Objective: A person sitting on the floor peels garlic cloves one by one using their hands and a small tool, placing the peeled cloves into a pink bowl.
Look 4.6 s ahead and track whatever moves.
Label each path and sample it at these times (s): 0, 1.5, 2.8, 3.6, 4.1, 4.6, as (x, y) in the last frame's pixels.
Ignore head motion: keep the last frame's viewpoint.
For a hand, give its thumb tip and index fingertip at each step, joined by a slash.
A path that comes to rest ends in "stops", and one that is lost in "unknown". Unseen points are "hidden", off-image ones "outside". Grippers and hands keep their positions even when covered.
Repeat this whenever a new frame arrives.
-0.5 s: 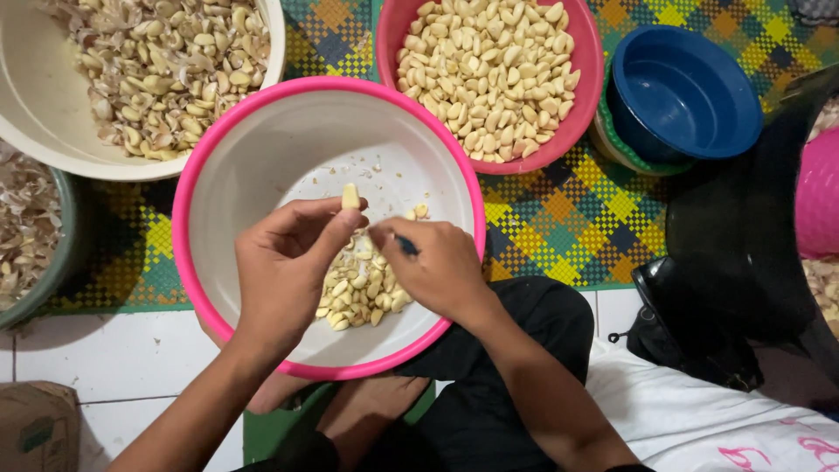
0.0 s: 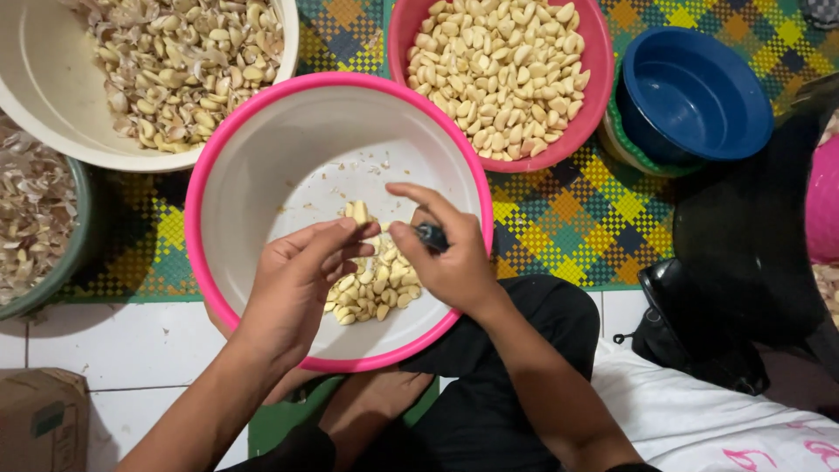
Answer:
garlic clove: (361, 214) (389, 248) (375, 253) (369, 256) (364, 259) (368, 252)
small knife with dark teal handle: (429, 236) (429, 256) (422, 277) (419, 276) (418, 276) (445, 249)
left hand: (351, 225)/(366, 222) (387, 261)/(391, 244) (370, 283)/(371, 260) (365, 282)/(371, 261) (362, 280)/(371, 261) (360, 277)/(363, 255)
right hand: (393, 233)/(388, 193) (406, 256)/(410, 244) (397, 272)/(399, 263) (391, 276)/(388, 266) (389, 275)/(383, 259) (417, 238)/(405, 223)

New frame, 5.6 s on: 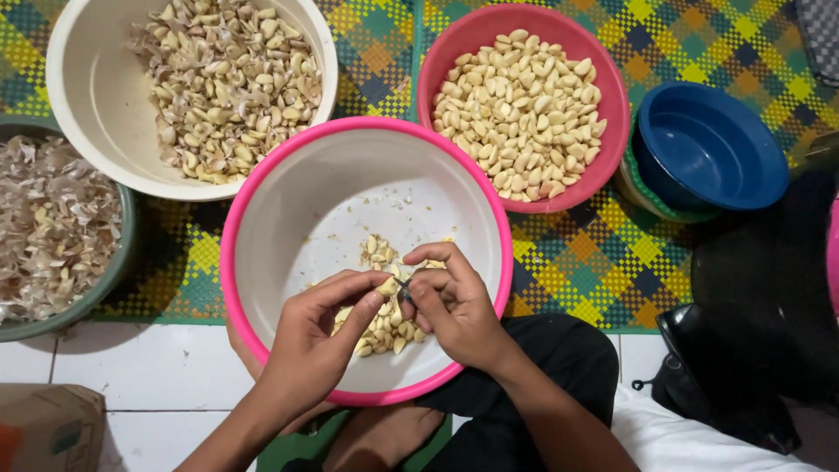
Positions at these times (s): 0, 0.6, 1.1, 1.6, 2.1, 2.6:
garlic clove: (388, 286) (386, 295) (385, 294) (383, 298) (371, 302) (386, 300)
small knife with dark teal handle: (408, 291) (418, 312) (422, 318) (418, 337) (432, 297) (434, 296)
left hand: (378, 304)/(395, 285) (378, 307)/(394, 292) (378, 307)/(389, 291) (370, 315)/(379, 293) (366, 310)/(367, 297) (373, 317)/(378, 299)
right hand: (415, 287)/(409, 263) (411, 289)/(399, 281) (410, 286)/(401, 284) (400, 302)/(389, 302) (401, 304)/(402, 301) (403, 313)/(401, 307)

